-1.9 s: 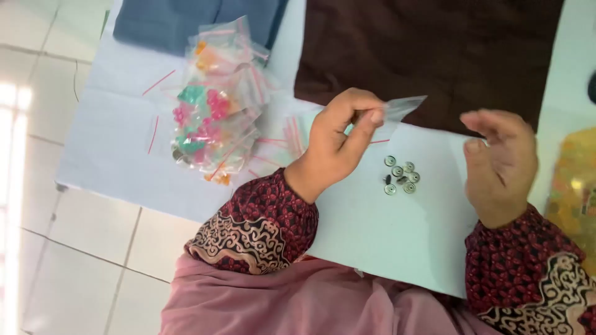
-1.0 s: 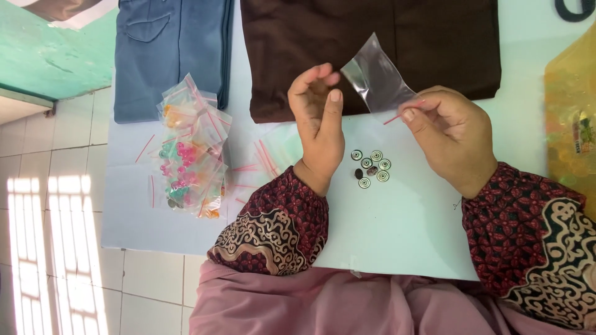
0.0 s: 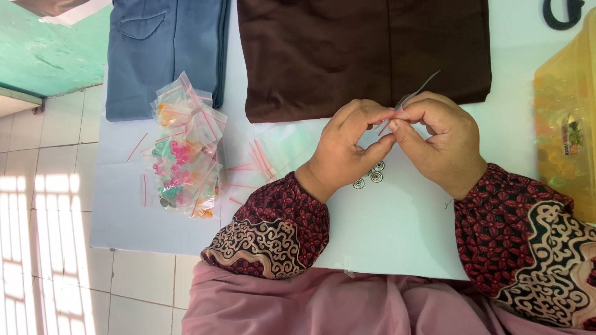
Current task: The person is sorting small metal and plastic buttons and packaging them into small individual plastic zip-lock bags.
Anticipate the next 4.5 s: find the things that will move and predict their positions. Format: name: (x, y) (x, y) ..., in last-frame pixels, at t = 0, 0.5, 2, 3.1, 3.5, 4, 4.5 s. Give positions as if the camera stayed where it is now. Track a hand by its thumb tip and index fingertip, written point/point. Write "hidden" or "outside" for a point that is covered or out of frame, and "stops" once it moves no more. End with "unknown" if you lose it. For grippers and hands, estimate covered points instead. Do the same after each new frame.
small clear zip-lock bag: (406, 100) (413, 98) (410, 97) (405, 93) (412, 92) (386, 91) (376, 91)
left hand: (398, 130)/(396, 110) (392, 124)/(398, 111) (388, 119)/(400, 105) (386, 113)/(397, 101) (385, 112)/(385, 110) (379, 110)/(387, 105) (386, 115)/(382, 114)
right hand: (391, 117)/(395, 123) (392, 118)/(398, 121) (395, 117)/(396, 116) (394, 113)/(394, 111) stops

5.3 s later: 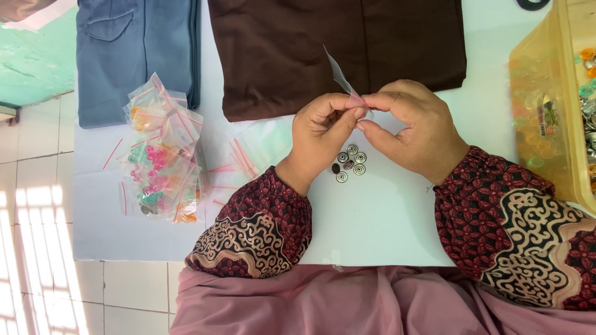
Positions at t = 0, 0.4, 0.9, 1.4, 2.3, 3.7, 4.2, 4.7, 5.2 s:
small clear zip-lock bag: (344, 82) (349, 85) (362, 87) (362, 111) (363, 122) (331, 129) (356, 149) (324, 124) (352, 142)
round silver metal button: (352, 149) (352, 149) (352, 149) (352, 149) (352, 149) (352, 149) (352, 149) (352, 149) (362, 143)
left hand: (361, 108)/(361, 103) (363, 113)/(360, 115) (374, 123)/(360, 114) (375, 121)/(365, 89) (367, 114)/(367, 99) (346, 146)/(326, 105) (363, 163)/(351, 122) (341, 137)/(319, 102) (364, 159)/(346, 116)
right hand: (364, 117)/(363, 100) (372, 110)/(368, 113) (392, 96)/(388, 102) (379, 111)/(375, 115) (372, 113)/(368, 120) (370, 153)/(360, 160) (378, 144)/(371, 149) (359, 146)/(349, 143) (375, 143)/(375, 146)

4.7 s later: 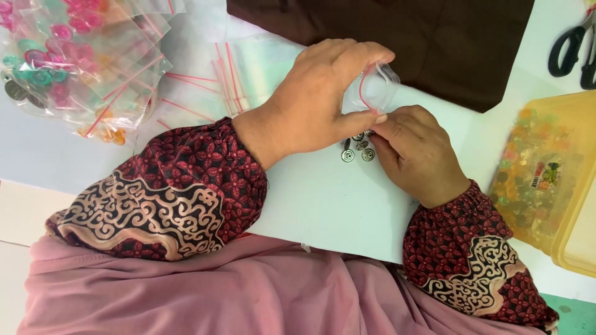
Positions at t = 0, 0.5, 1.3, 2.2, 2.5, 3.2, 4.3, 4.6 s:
small clear zip-lock bag: (371, 91) (386, 128) (350, 35) (383, 139) (367, 70) (370, 88) (373, 96) (371, 98)
round silver metal button: (370, 132) (423, 141) hidden hidden hidden hidden hidden hidden
left hand: (378, 116)/(387, 61) (382, 151)/(403, 96) (373, 59)/(360, 3) (376, 163)/(404, 115) (378, 101)/(381, 33) (372, 112)/(386, 58) (373, 119)/(391, 65) (369, 121)/(389, 69)
right hand: (375, 131)/(371, 124) (430, 147)/(437, 153) (371, 155)/(364, 146) (415, 149)/(411, 158) (372, 146)/(374, 139) (372, 146)/(364, 151) (361, 148)/(358, 141) (365, 146)/(355, 147)

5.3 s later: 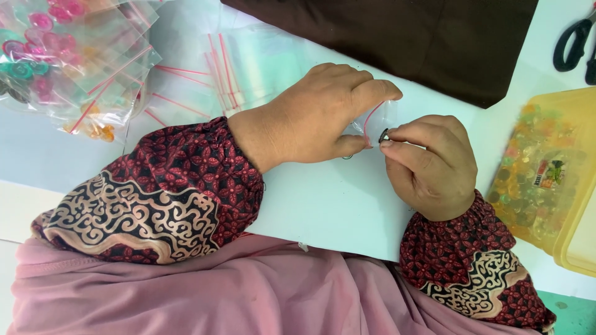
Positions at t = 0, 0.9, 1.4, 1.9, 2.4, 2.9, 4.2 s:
small clear zip-lock bag: (374, 121) (371, 86) (376, 114) (369, 56) (370, 103) (381, 132) (379, 115)
round silver metal button: (385, 137) (369, 144) (400, 142) hidden hidden hidden hidden
round silver metal button: (346, 156) (346, 156) (346, 156) (346, 156) (362, 151) hidden hidden
dark round metal button: (346, 141) (346, 141) (346, 141) (346, 141) (346, 141) hidden (404, 144)
left hand: (365, 143)/(392, 100) (370, 111)/(388, 56) (367, 133)/(394, 85) (378, 88)/(385, 20) (371, 124)/(391, 73) (374, 154)/(402, 108) (374, 136)/(399, 87)
right hand: (392, 138)/(385, 148) (383, 139)/(381, 134) (405, 139)/(398, 151) (359, 156)/(361, 152) (366, 157)/(361, 160) (406, 154)/(411, 151) (402, 154)/(401, 154)

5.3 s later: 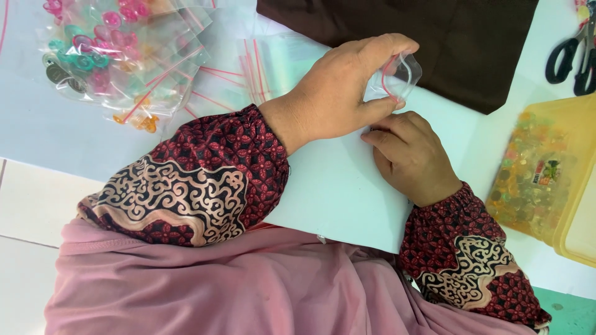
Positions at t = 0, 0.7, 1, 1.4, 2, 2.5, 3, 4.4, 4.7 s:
small clear zip-lock bag: (393, 80) (393, 104) (399, 126) (399, 120) (413, 130) (405, 132) (404, 124) (406, 129) (409, 128)
round silver metal button: hidden (427, 133) (412, 137) hidden hidden hidden hidden hidden hidden
left hand: (392, 101)/(412, 51) (394, 125)/(412, 79) (393, 145)/(420, 107) (393, 137)/(421, 96) (409, 118)/(422, 76) (410, 131)/(416, 125) (409, 125)/(416, 125) (406, 126)/(403, 133) (408, 128)/(408, 127)
right hand: (379, 134)/(365, 136) (433, 134)/(424, 146) (415, 141)/(410, 152) (397, 151)/(434, 113) (437, 133)/(445, 126) (422, 135)/(437, 124) (407, 132)/(419, 125) (413, 132)/(415, 132) (417, 130)/(421, 132)

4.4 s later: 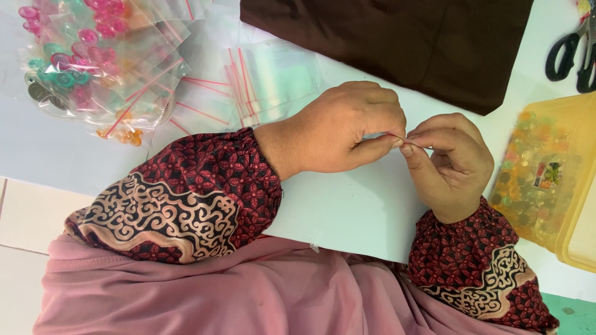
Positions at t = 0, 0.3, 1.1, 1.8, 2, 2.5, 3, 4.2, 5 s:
small clear zip-lock bag: (399, 139) (401, 137) (404, 134) (397, 136) (397, 137) (398, 138) (399, 139) (274, 83) (236, 67)
left hand: (398, 136)/(395, 143) (399, 138)/(400, 137) (390, 133)/(392, 133) (388, 139)/(401, 127) (392, 141)/(400, 132) (396, 144)/(402, 132) (396, 145)/(402, 133) (235, 151)/(229, 124) (212, 106)/(204, 84)
right hand: (407, 140)/(409, 141) (411, 138)/(415, 140) (397, 148)/(413, 124) (392, 147)/(397, 132) (391, 147)/(397, 136) (394, 147)/(400, 137) (395, 146)/(400, 139) (314, 55)/(313, 37) (257, 100)/(256, 92)

